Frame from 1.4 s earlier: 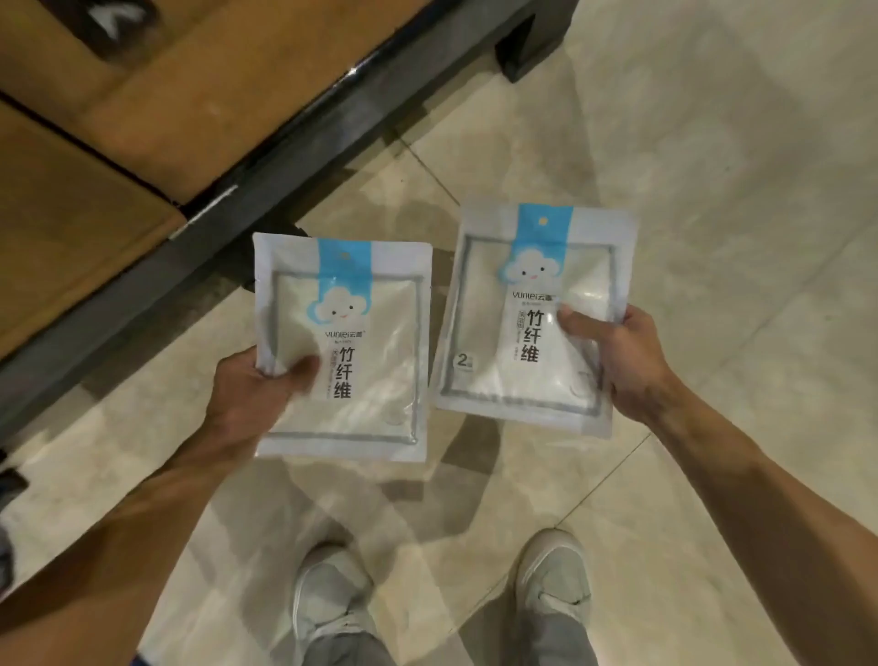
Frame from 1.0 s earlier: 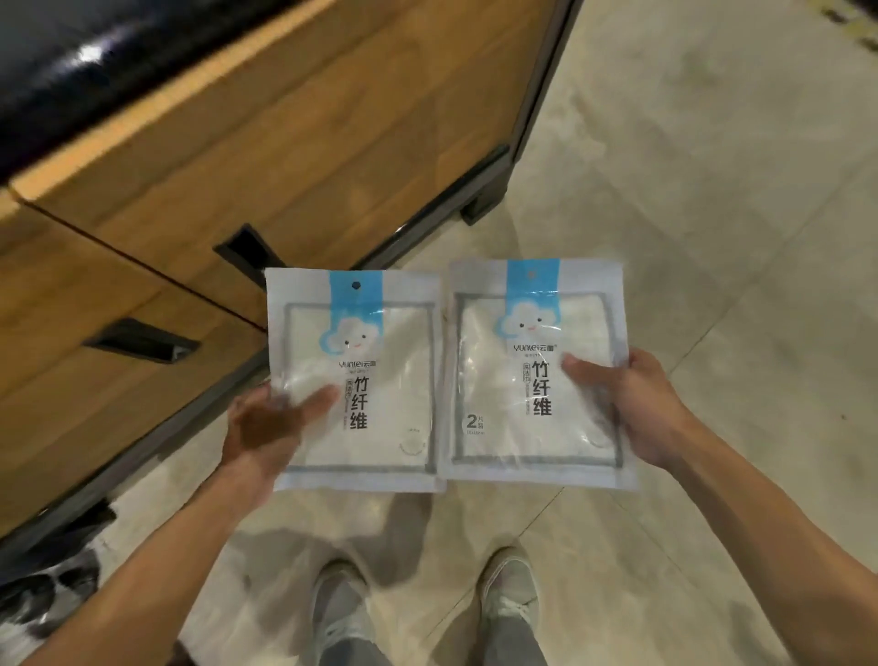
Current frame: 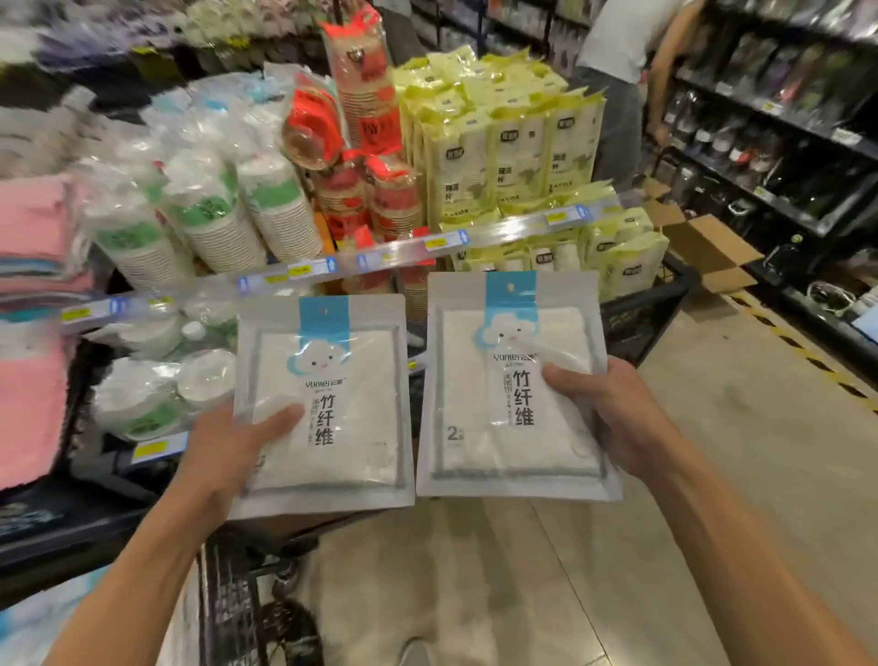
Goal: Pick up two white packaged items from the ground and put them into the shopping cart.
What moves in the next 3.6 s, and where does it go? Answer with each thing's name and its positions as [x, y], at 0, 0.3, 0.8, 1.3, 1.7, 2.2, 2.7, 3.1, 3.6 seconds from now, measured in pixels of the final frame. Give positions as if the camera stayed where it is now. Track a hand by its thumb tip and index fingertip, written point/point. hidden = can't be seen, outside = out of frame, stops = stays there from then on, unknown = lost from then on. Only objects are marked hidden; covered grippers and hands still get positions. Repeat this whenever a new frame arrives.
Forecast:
white and blue cloth packet: [324, 404] [164, 436] outside hidden hidden outside outside outside outside
white and blue cloth packet: [517, 386] [421, 364] [88, 578] outside outside outside outside [38, 659] [84, 649]
left hand: [303, 409]/[291, 409] [128, 450]/[109, 471] outside unknown
right hand: [544, 374]/[534, 364] [449, 343]/[442, 333] [111, 532]/[116, 507] outside outside outside outside [47, 645]/[62, 632] [93, 634]/[111, 622]

